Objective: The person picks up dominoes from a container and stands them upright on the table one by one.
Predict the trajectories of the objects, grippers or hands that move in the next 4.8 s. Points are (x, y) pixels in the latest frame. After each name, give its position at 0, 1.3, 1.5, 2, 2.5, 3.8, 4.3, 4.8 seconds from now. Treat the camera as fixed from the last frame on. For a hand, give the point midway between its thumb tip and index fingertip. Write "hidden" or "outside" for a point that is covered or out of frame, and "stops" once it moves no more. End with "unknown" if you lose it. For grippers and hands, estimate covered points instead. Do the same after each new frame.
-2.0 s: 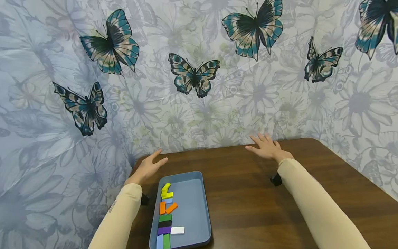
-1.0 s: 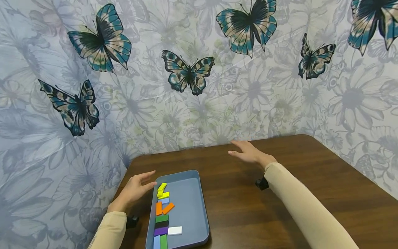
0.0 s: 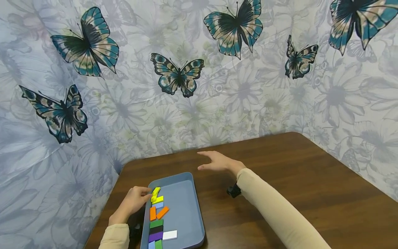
blue-gray rectangular tray: (173, 212) (184, 210) stops
orange domino: (163, 212) (163, 212) (163, 212) (163, 212) (163, 212) (177, 201) stops
left hand: (151, 195) (162, 187) stops
right hand: (197, 161) (182, 175) (179, 179) (174, 189) (175, 196) (177, 205) stops

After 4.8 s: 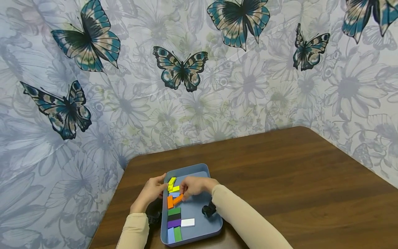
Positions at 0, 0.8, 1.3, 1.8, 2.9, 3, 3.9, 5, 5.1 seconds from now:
orange domino: (178, 199) (180, 190) (186, 181) (195, 173) (213, 165) (214, 165) (217, 170) stops
right hand: (182, 200) (183, 191) (188, 181) (199, 174) (211, 163) (212, 164) (216, 169) (216, 173) (217, 173)

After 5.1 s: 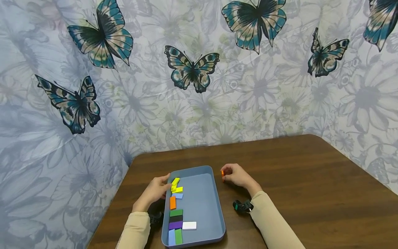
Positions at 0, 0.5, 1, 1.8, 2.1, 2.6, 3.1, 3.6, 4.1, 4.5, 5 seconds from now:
right hand: (222, 177) (224, 177) (222, 161) (190, 188) (183, 203) (183, 212) (186, 219) (186, 224) (188, 229) stops

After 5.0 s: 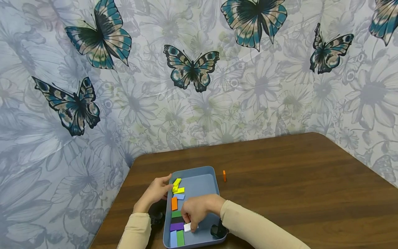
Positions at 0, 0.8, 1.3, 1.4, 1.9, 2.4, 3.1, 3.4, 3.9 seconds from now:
white domino: (189, 227) (187, 223) (190, 208) (190, 206) (194, 194) (200, 183) (208, 169) (211, 165) (214, 166)
right hand: (191, 231) (190, 226) (192, 213) (192, 211) (194, 199) (201, 186) (208, 170) (212, 165) (214, 166)

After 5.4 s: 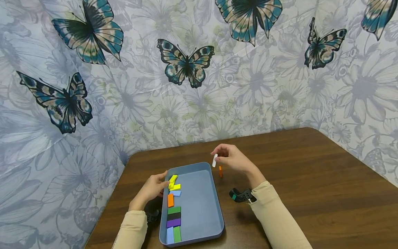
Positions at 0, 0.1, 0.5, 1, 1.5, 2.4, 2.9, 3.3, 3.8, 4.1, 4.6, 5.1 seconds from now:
white domino: (215, 160) (215, 160) (219, 159) (223, 161) (224, 163) (224, 169) stops
right hand: (213, 158) (214, 158) (218, 157) (222, 158) (224, 162) (223, 168) (223, 170) (223, 170) (224, 170) (224, 165) (203, 163) (180, 177)

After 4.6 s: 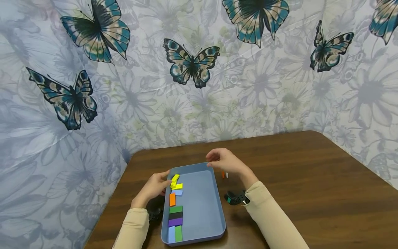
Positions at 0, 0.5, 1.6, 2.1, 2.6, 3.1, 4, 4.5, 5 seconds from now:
right hand: (206, 163) (183, 176) (178, 190) (180, 189) stops

